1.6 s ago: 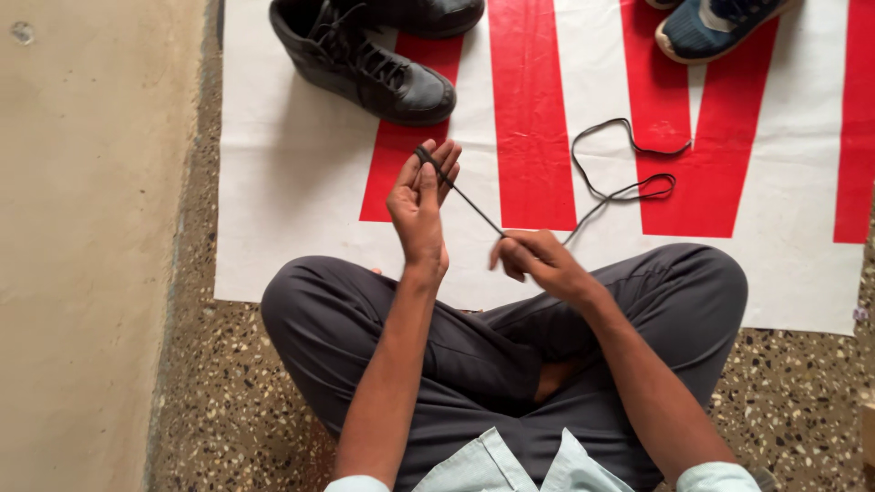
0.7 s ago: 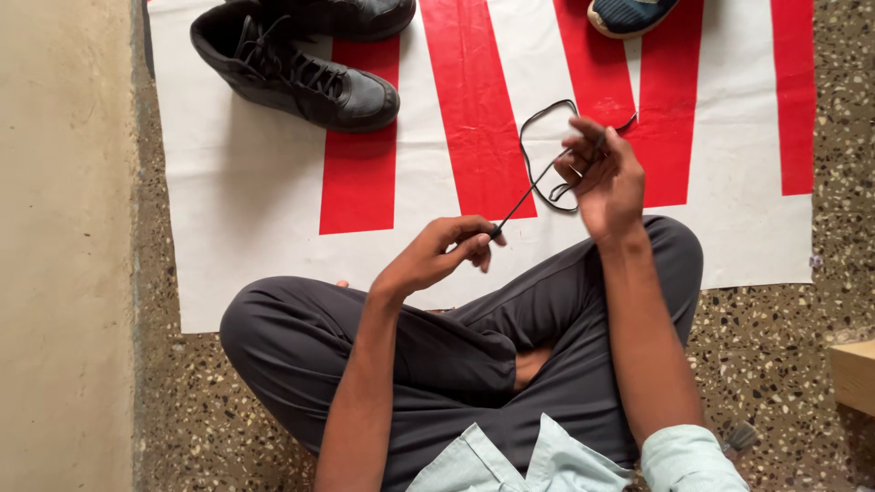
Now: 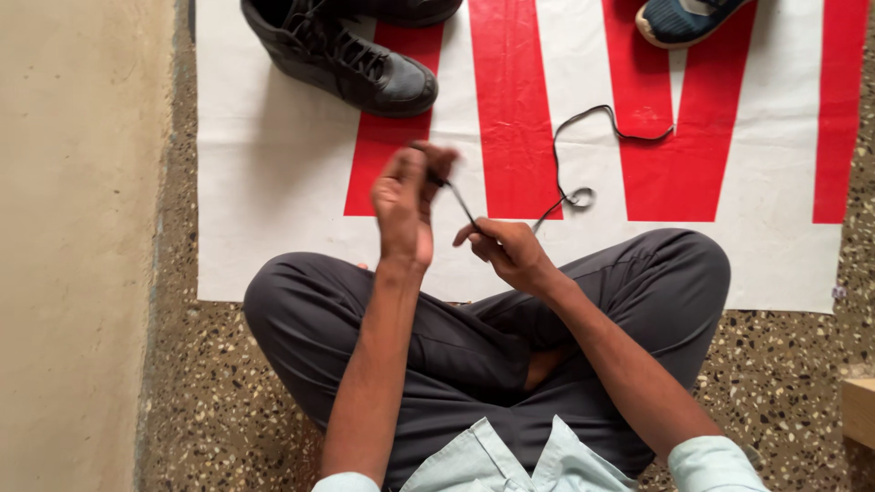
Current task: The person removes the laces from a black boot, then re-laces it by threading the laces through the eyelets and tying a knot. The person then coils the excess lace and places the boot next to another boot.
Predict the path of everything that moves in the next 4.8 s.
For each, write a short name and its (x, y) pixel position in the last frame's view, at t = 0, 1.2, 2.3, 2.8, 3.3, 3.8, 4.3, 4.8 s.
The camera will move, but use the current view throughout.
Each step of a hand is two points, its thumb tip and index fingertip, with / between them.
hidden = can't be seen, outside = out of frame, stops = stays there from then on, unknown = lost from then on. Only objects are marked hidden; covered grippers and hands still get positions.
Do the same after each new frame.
black shoelace: (468, 212) (532, 186) (449, 171) (482, 161) (455, 168) (411, 185) (417, 178) (437, 169)
left hand: (414, 156)/(432, 156) (486, 212)/(495, 220) (268, 167)/(272, 149) (249, 170)/(255, 151) (430, 149)/(444, 136) (382, 148)/(386, 121) (377, 144)/(386, 114) (397, 149)/(428, 120)
right hand: (469, 236)/(462, 239) (600, 151)/(606, 152) (644, 155)/(634, 193) (758, 128)/(748, 143) (500, 193)/(523, 136) (456, 224)/(450, 234) (473, 220)/(483, 214) (521, 188)/(522, 205)

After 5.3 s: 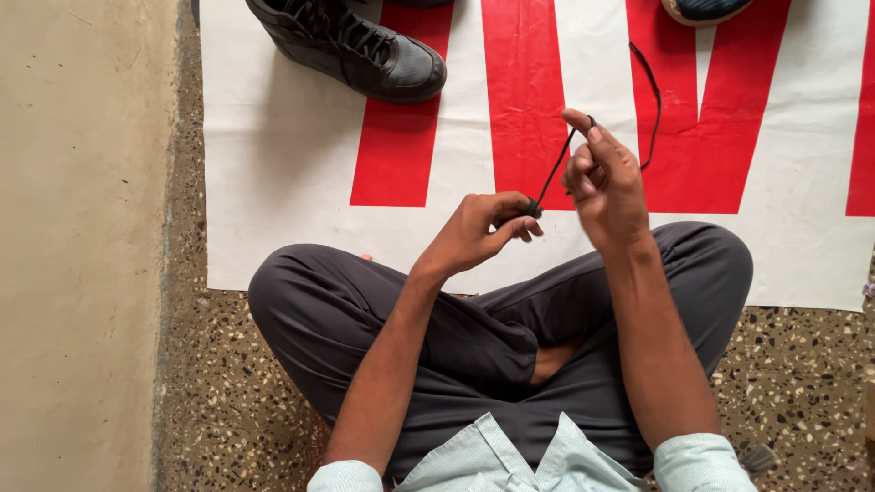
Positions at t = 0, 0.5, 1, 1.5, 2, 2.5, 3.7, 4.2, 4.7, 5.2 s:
black shoelace: (537, 205) (495, 186) (375, 156) (455, 134) (434, 143) (477, 207) (422, 138) (535, 211) (498, 188) (502, 181)
left hand: (535, 221)/(539, 217) (487, 189)/(504, 192) (347, 136)/(352, 116) (470, 168)/(455, 111) (432, 156)/(443, 130) (480, 227)/(487, 223) (388, 145)/(417, 102) (527, 230)/(542, 208) (498, 218)/(515, 189) (499, 197)/(512, 188)
right hand: (597, 134)/(568, 124) (584, 148)/(592, 113) (492, 231)/(494, 262) (606, 206)/(596, 250) (739, 178)/(719, 220) (620, 135)/(648, 97) (478, 225)/(473, 243) (702, 119)/(658, 101) (651, 101)/(581, 112) (517, 191)/(514, 184)

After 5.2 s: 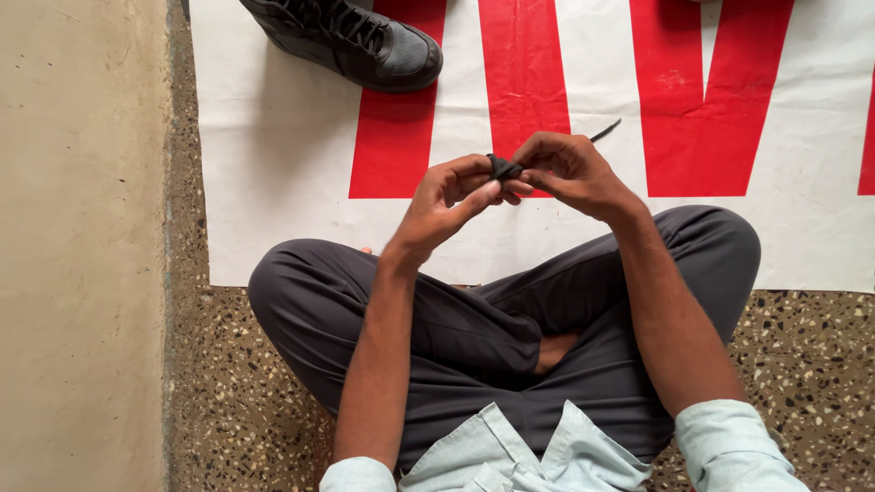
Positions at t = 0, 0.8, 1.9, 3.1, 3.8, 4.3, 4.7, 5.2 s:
black shoelace: (502, 168) (499, 174) (524, 181) (432, 133) (513, 178) (484, 181) (482, 173) (486, 171)
left hand: (499, 185)/(512, 175) (498, 172)/(514, 168) (516, 189)/(532, 180) (429, 133)/(435, 106) (507, 179)/(525, 175) (471, 161)/(490, 187) (466, 156)/(474, 162) (487, 164)/(483, 157)
right hand: (518, 178)/(515, 171) (537, 151)/(539, 143) (627, 105)/(590, 102) (501, 200)/(506, 219) (516, 156)/(502, 149) (493, 187)/(484, 168) (486, 172)/(484, 159) (492, 166)/(498, 156)

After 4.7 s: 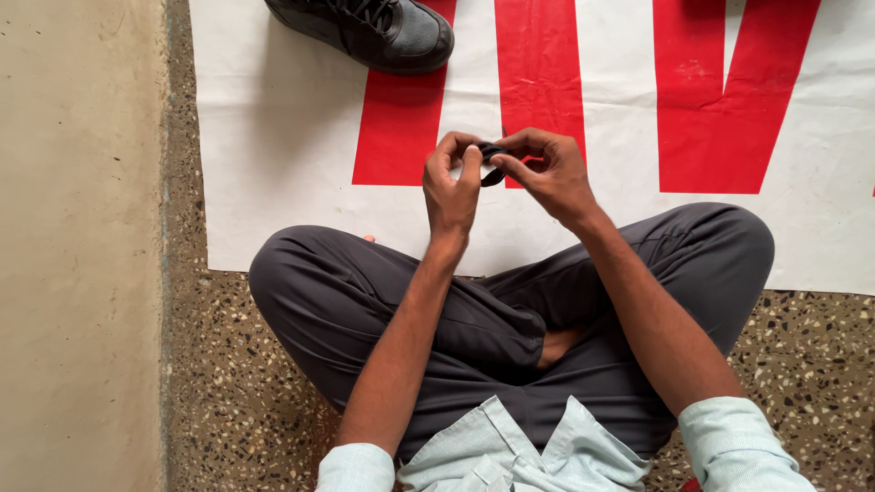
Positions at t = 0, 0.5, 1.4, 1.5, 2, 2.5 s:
left hand: (475, 144)/(484, 151) (497, 153)/(493, 146) outside unknown
right hand: (495, 162)/(493, 148) (502, 156)/(508, 145) (537, 115)/(528, 112) (533, 111)/(525, 110) (519, 130)/(513, 127) (505, 143)/(499, 137)

